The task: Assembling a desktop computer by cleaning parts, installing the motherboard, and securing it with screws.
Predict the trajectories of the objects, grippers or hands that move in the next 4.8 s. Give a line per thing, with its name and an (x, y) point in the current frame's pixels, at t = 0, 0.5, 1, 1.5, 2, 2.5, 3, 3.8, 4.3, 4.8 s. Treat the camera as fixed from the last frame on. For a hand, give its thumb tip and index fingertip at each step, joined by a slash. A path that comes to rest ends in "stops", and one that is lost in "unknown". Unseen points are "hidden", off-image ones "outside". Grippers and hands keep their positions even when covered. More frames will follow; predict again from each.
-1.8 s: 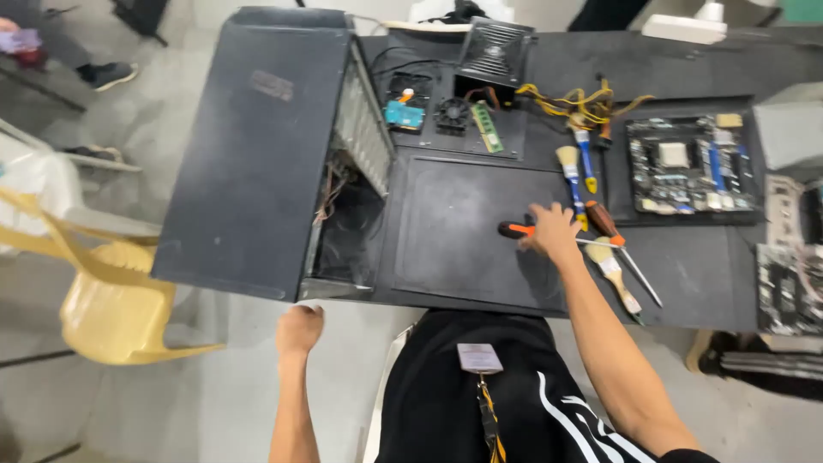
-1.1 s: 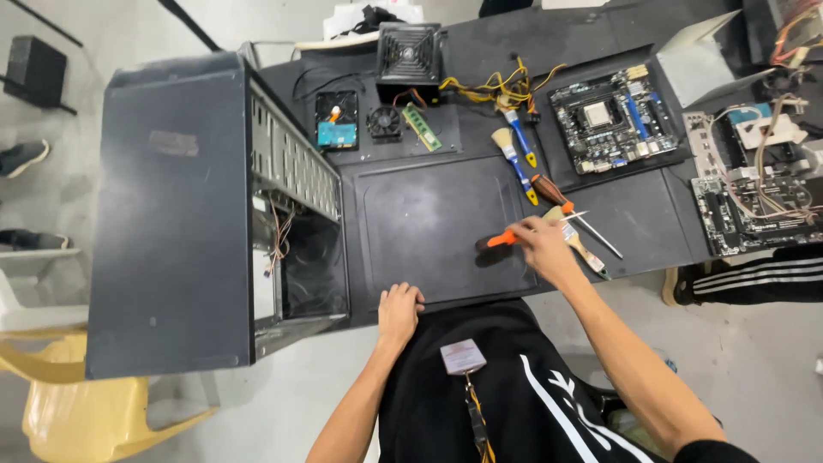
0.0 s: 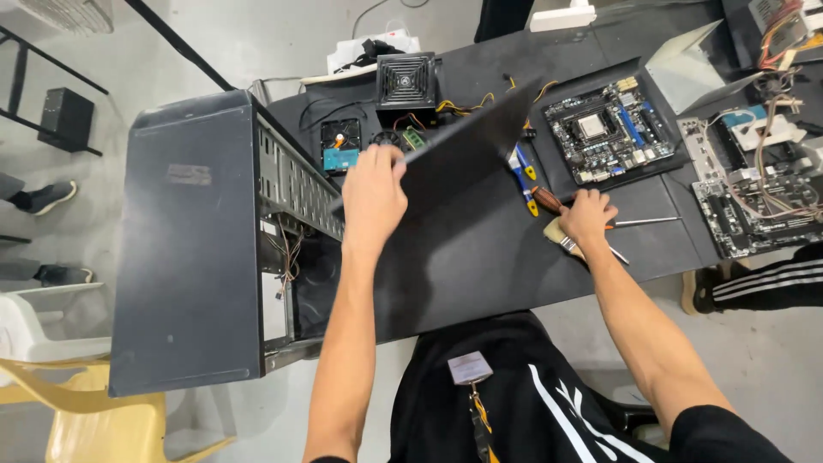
orange and black screwdriver: (617, 224) (600, 230) stops
black case side panel: (450, 161) (438, 151) (424, 161) (430, 174) (485, 132) (499, 249) (485, 175) (486, 192) (422, 164) (501, 224)
wooden-handled paintbrush: (567, 242) (574, 251) (482, 123) (484, 179) (690, 172) (601, 178) (674, 166) (473, 126) (532, 275) (453, 71)
left hand: (403, 164)/(397, 163) (397, 139)/(383, 137) (392, 125)/(385, 144) (377, 141)/(374, 156) (362, 135)/(369, 171) (478, 323)/(429, 327) (405, 215)/(370, 164) (455, 259)/(447, 203) (404, 248)/(383, 207) (453, 282)/(440, 236)
right hand: (562, 210)/(576, 198) (580, 270)/(596, 267) (454, 188)/(454, 171) (496, 220)/(490, 213) (678, 163)/(653, 197) (612, 186)/(601, 194) (610, 199)/(619, 177) (491, 163)/(487, 151) (565, 283)/(561, 271) (477, 84)/(481, 78)

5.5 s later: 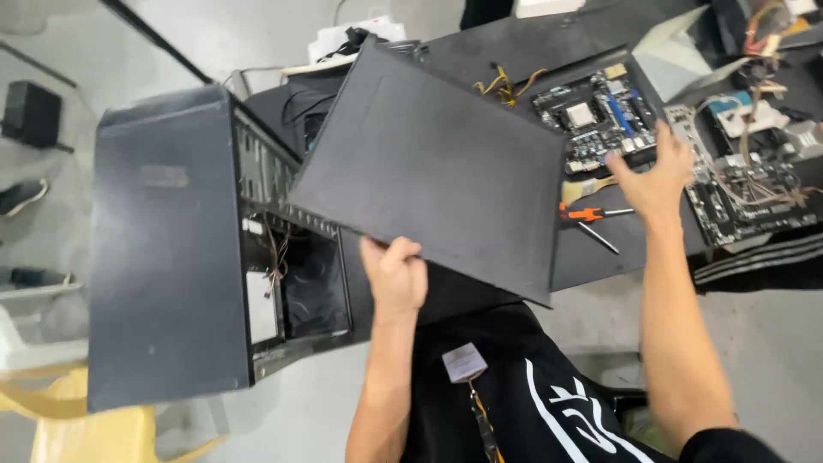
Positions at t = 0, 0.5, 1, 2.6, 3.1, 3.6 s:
black case side panel: (437, 174) (597, 121) hidden (418, 256) (425, 256) (415, 254)
black computer case: (206, 251) (206, 251) (202, 251) hidden hidden (144, 311)
left hand: (414, 246)/(391, 221) (403, 379)/(398, 319) (129, 370)/(134, 375) unknown
right hand: (608, 165)/(652, 128) (648, 133)/(647, 119) unknown

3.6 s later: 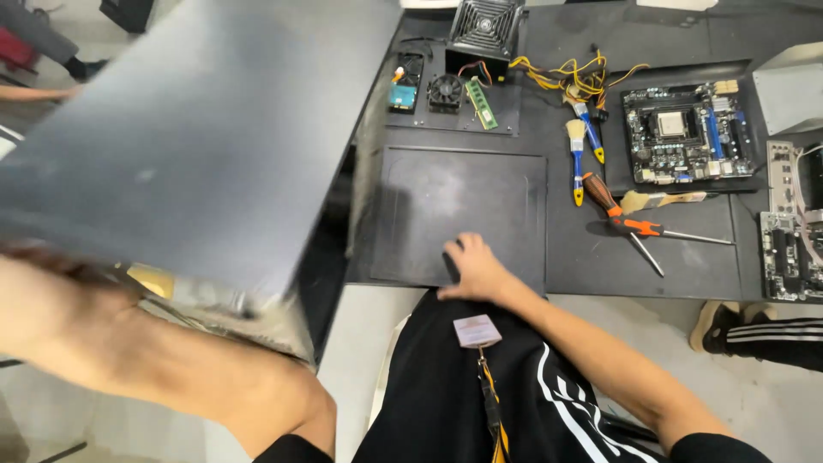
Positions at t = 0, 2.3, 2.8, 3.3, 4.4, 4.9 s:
black case side panel: (459, 216) hidden hidden (713, 102) (694, 96) (628, 115)
black computer case: (219, 167) (369, 227) (445, 217) (454, 211) (452, 218) (452, 218)
left hand: (0, 223)/(4, 181) (527, 259)/(498, 273) (600, 275)/(572, 271) (567, 290)/(563, 302) (418, 330)/(415, 342) (354, 113)/(405, 117)

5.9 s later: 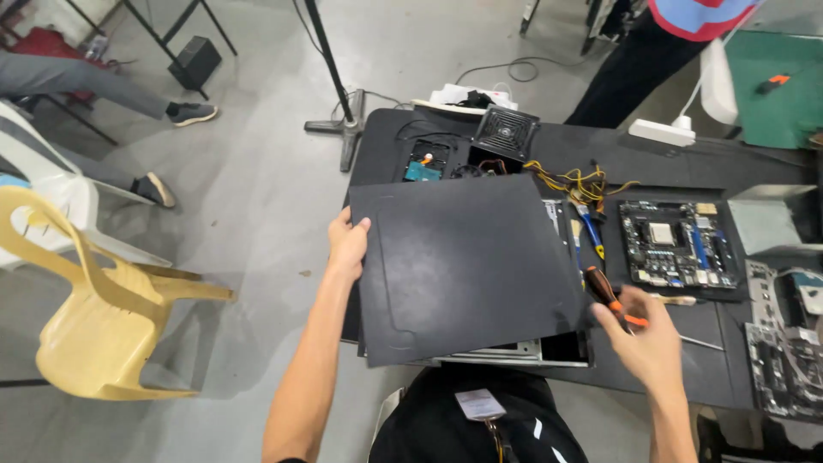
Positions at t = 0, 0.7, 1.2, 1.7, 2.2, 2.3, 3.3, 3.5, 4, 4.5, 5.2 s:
black case side panel: (465, 268) (469, 278) (472, 279) (475, 276) (489, 263) (495, 251) (519, 250) (459, 247) (490, 245) (486, 245) (482, 235)
black computer case: (473, 283) (473, 283) (473, 283) (475, 282) (488, 301) (493, 298) (502, 311) (500, 315) (497, 310) (495, 310) (496, 302)
left hand: (367, 222)/(367, 203) (390, 221)/(370, 227) (389, 226)/(374, 220) (391, 372)/(368, 293) (388, 295)/(360, 269) (388, 259)/(356, 284) (443, 247)/(413, 232) (586, 313)/(562, 244) (601, 293)/(582, 267) (599, 283)/(580, 262) (582, 266)/(575, 235)
right hand: (598, 308)/(621, 292) (526, 376)/(560, 307) (535, 374)/(590, 305) (545, 370)/(590, 315) (592, 343)/(629, 300) (602, 323)/(636, 274) (644, 249)/(622, 269) (619, 248)/(615, 268) (647, 270)/(621, 268) (641, 277)/(618, 276) (630, 257)/(624, 279)

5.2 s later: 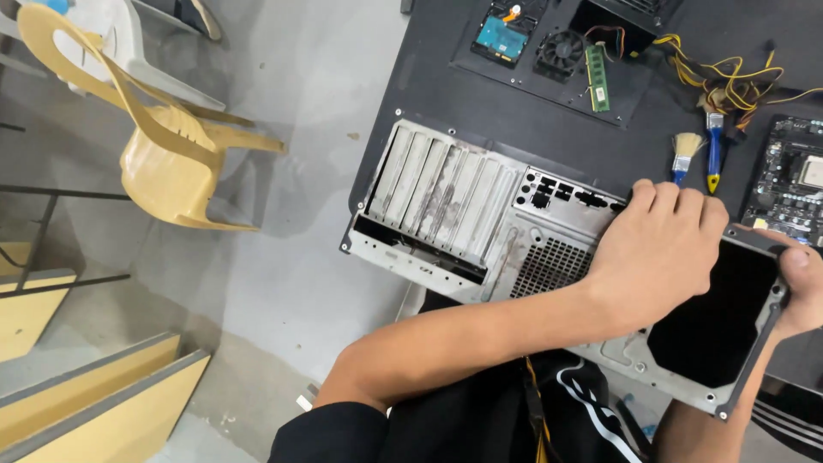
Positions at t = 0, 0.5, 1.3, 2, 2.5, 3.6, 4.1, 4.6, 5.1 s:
black case side panel: (566, 168) (554, 168) (575, 172) (573, 175) (583, 177) (570, 174) (572, 172) stops
black computer case: (559, 257) (531, 257) (552, 268) (551, 267) (550, 265) (530, 248) stops
small screw: hidden hidden (615, 118) (608, 126) (663, 113) (722, 240) (722, 236) (724, 240) (728, 247)
left hand: (697, 247)/(706, 205) (712, 255)/(695, 217) (698, 250)/(695, 220) (696, 248)/(688, 222) (716, 251)/(697, 223) (716, 255)/(691, 233) (707, 252)/(693, 231) stops
right hand: (777, 249)/(746, 266) (758, 251)/(741, 233) (620, 120)/(613, 115) (613, 126)/(605, 125) (668, 117)/(663, 109) (767, 246)/(727, 240) (762, 244)/(731, 241) (725, 247)/(739, 239) (736, 252)/(739, 244)

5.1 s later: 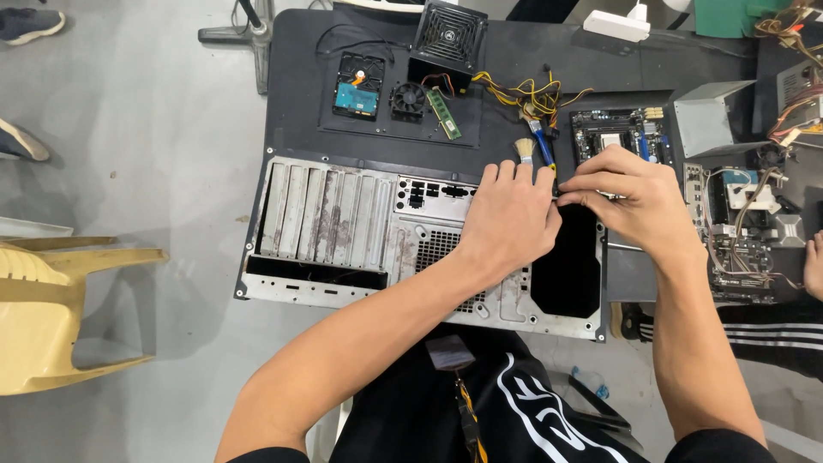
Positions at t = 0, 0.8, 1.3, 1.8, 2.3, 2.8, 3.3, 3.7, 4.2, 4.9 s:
left hand: (552, 204)/(538, 193) (556, 194)/(551, 185) (557, 198)/(546, 179) (558, 194)/(542, 187) stops
right hand: (564, 195)/(563, 188) (580, 184)/(570, 181) (579, 185)/(567, 177) (576, 183)/(568, 178) (578, 181)/(568, 182) (578, 181)/(568, 183) (569, 181)/(570, 181) (578, 179)/(568, 182) (561, 182)/(571, 179) (563, 190)/(566, 178)

